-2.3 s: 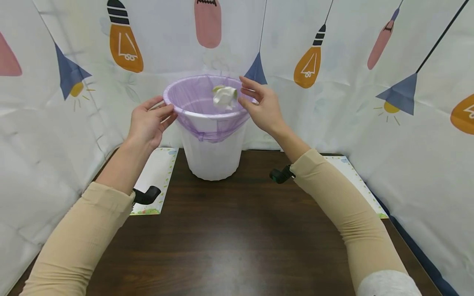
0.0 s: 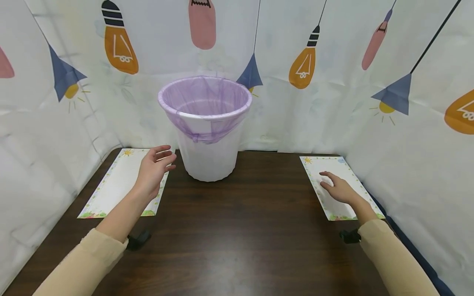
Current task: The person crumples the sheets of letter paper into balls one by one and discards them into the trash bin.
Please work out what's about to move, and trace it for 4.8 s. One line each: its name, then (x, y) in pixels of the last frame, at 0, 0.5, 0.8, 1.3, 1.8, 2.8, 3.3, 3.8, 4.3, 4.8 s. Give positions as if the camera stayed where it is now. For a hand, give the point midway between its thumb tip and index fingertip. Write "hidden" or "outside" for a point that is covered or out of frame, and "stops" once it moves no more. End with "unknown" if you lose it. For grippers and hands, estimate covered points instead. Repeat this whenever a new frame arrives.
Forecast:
white letter paper with colorful border: (338, 185) (338, 185) (336, 187) (325, 188) (311, 196) (269, 209) (260, 208) (257, 207) stops
left hand: (164, 150) (177, 171) (186, 184) (198, 199) (205, 206) (218, 212) (216, 216) (210, 214) (210, 214) (212, 205)
right hand: (315, 179) (321, 183) (325, 185) (325, 191) (308, 197) (281, 203) (275, 198) (280, 191) stops

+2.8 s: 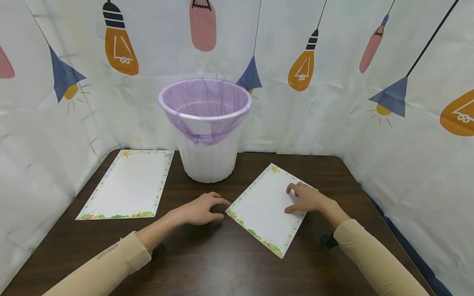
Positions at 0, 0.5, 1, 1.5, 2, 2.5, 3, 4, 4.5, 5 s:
white letter paper with colorful border: (272, 208) (262, 208) (258, 207) (257, 208) (258, 208) (257, 208) (255, 215) (245, 211) (243, 207) (235, 209)
left hand: (218, 213) (216, 217) (210, 216) (209, 215) (211, 206) (213, 205) (208, 205) (187, 188) (186, 203) (180, 201)
right hand: (280, 204) (274, 199) (279, 192) (280, 194) (280, 195) (278, 194) (272, 189) (270, 196) (269, 200) (268, 194)

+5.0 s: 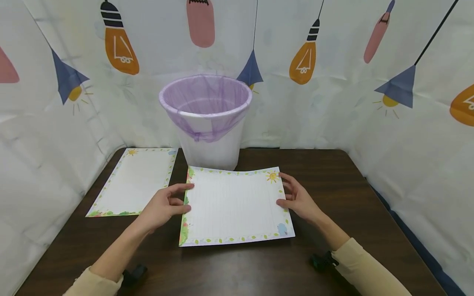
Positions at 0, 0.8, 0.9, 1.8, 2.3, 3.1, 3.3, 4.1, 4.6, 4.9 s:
white letter paper with colorful border: (236, 206) (235, 204) (233, 206) (233, 211) (235, 207) (244, 203) (244, 202) (241, 199) (238, 196) (235, 201)
left hand: (183, 199) (190, 196) (192, 198) (206, 202) (206, 188) (226, 198) (228, 197) (228, 193) (224, 191) (223, 192)
right hand: (271, 190) (261, 188) (258, 189) (239, 194) (242, 190) (242, 180) (243, 178) (245, 170) (239, 188) (241, 201)

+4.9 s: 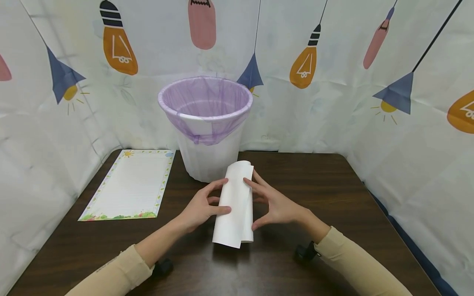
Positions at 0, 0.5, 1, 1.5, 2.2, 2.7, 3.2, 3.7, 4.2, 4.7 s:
white letter paper with colorful border: (235, 205) (232, 206) (230, 209) (231, 210) (237, 205) (242, 206) (238, 204) (239, 200) (231, 190) (234, 190)
left hand: (223, 196) (222, 198) (223, 199) (224, 198) (220, 203) (226, 199) (226, 195) (228, 190) (218, 183) (220, 184)
right hand: (241, 205) (236, 207) (229, 208) (231, 203) (241, 195) (242, 195) (237, 197) (236, 197) (231, 195) (233, 188)

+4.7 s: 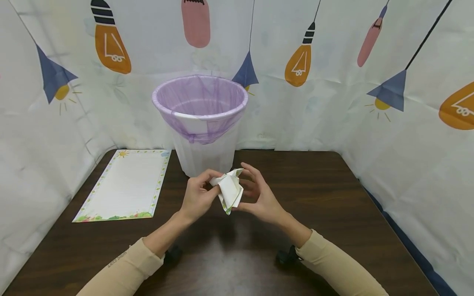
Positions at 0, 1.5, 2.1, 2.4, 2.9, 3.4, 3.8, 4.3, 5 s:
white letter paper with colorful border: (230, 189) (235, 181) stops
left hand: (216, 183) (227, 179) (223, 178) (225, 179) (223, 177) (229, 183) stops

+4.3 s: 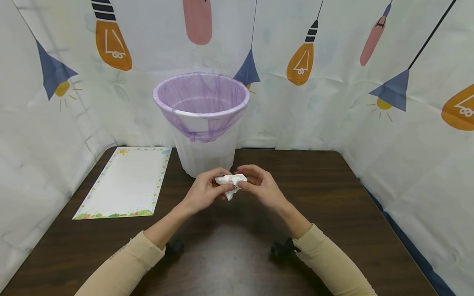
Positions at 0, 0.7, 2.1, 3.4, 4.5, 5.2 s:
left hand: (227, 184) (228, 181) (224, 173) (227, 172) (226, 175) (227, 176)

